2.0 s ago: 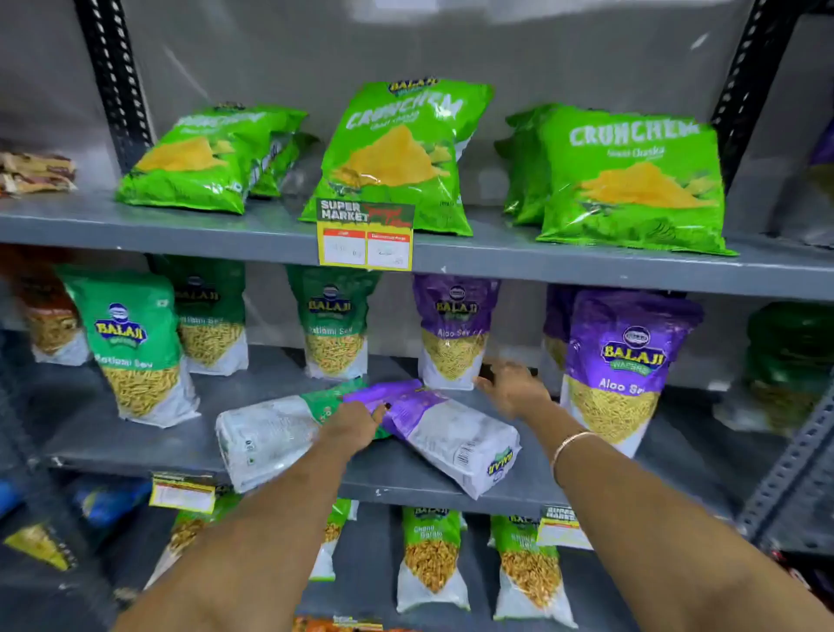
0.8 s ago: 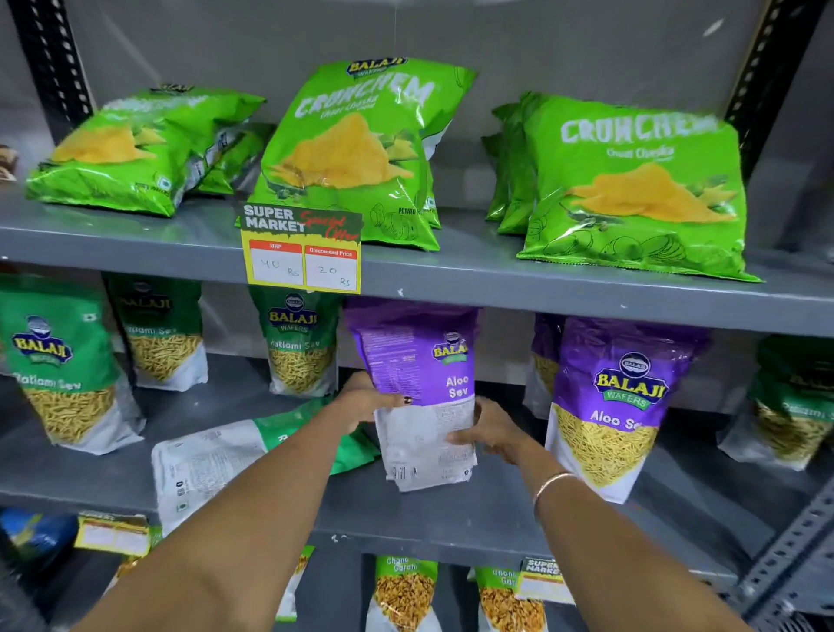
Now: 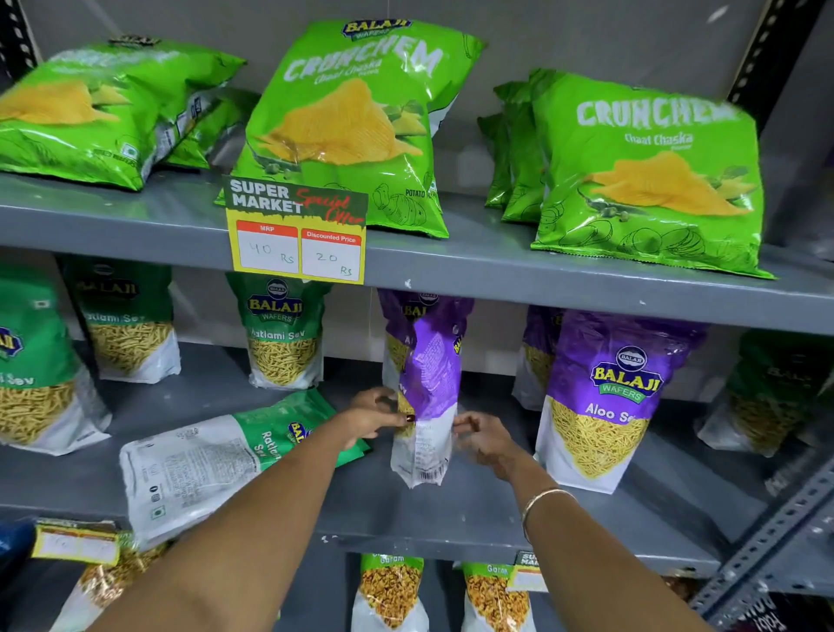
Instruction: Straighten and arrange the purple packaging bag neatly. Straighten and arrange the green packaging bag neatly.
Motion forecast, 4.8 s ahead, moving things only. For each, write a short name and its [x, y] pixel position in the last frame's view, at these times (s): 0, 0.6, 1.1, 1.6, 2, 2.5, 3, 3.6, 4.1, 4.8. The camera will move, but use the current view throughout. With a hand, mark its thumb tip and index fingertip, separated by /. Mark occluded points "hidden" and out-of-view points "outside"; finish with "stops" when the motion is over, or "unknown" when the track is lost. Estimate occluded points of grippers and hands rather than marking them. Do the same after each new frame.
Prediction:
purple Aloo Sev bag: [427, 395] [438, 381] stops
green Ratlami Sev bag: [228, 459] [228, 459] [228, 459] [232, 463] [223, 433] [228, 366] [225, 374] [236, 380] [259, 366] [252, 364]
left hand: [406, 425]/[398, 401] [411, 425]/[391, 402] [388, 422]/[367, 399] [218, 425]/[212, 434] [188, 441]/[189, 440] [202, 416]/[202, 388] [180, 413]/[196, 406] [217, 433]/[232, 382] [228, 416]/[224, 390] [134, 450]/[114, 462]
right hand: [464, 449]/[450, 436] [451, 447]/[456, 416] [459, 449]/[466, 443] [279, 459]/[276, 480] [255, 429]/[263, 424] [238, 387]/[277, 361] [254, 388]/[259, 407] [226, 443]/[277, 402] [278, 420]/[297, 391] [230, 452]/[228, 465]

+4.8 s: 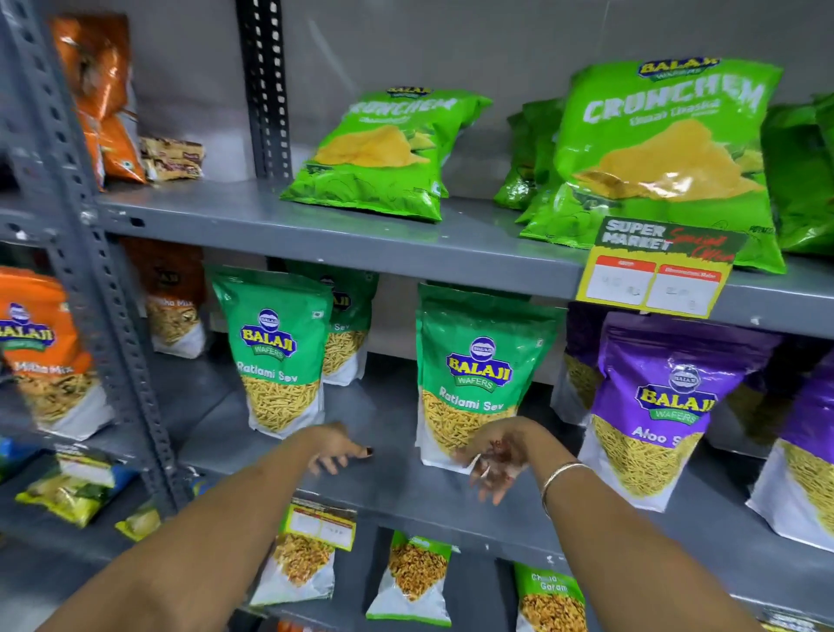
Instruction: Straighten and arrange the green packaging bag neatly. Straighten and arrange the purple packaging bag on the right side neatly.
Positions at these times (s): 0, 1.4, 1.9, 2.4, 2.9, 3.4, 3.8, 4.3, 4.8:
green Ratlami Sev bag: [476, 378] [476, 378] [476, 378] [476, 378] [476, 389] [467, 413] [468, 413] [459, 417] [459, 417]
green Ratlami Sev bag: [275, 349] [273, 378] [280, 379] [256, 386] stops
left hand: [371, 449]/[352, 457] [247, 451]/[247, 416] [231, 475]/[231, 437] [408, 445]/[397, 426] [444, 458]/[426, 432] [438, 489]/[420, 453] [437, 488]/[421, 455] [429, 538]/[397, 518] [644, 479]/[597, 455]
right hand: [459, 461]/[461, 473] [255, 436]/[303, 410] [280, 442]/[330, 421] [477, 445]/[547, 440] [480, 464]/[487, 425] [472, 491]/[491, 452] [470, 489]/[490, 453] [555, 507]/[575, 504] [656, 478]/[656, 453]

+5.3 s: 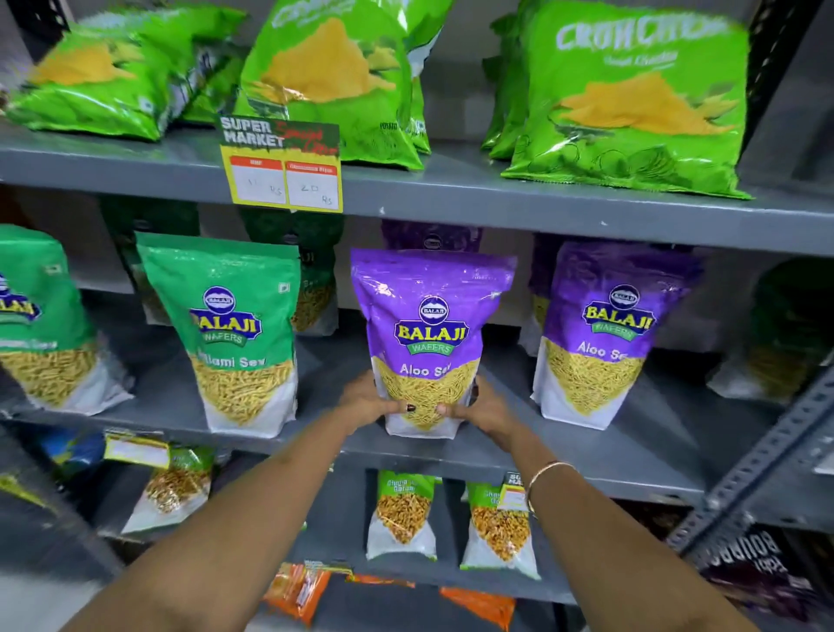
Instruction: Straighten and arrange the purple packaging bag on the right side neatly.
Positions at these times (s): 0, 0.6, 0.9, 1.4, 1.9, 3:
purple Aloo Sev bag: [606, 334] [606, 334] [606, 334] [604, 334] [603, 352] [640, 376]
left hand: [416, 412]/[397, 386] [409, 421]/[389, 402] [406, 434]/[383, 419] [546, 409]/[518, 402] [577, 415]/[555, 398] [593, 423]/[548, 380]
right hand: [430, 412]/[453, 386] [436, 427]/[457, 395] [432, 427]/[466, 392] [581, 407]/[613, 398] [610, 425]/[612, 396] [650, 410]/[686, 371]

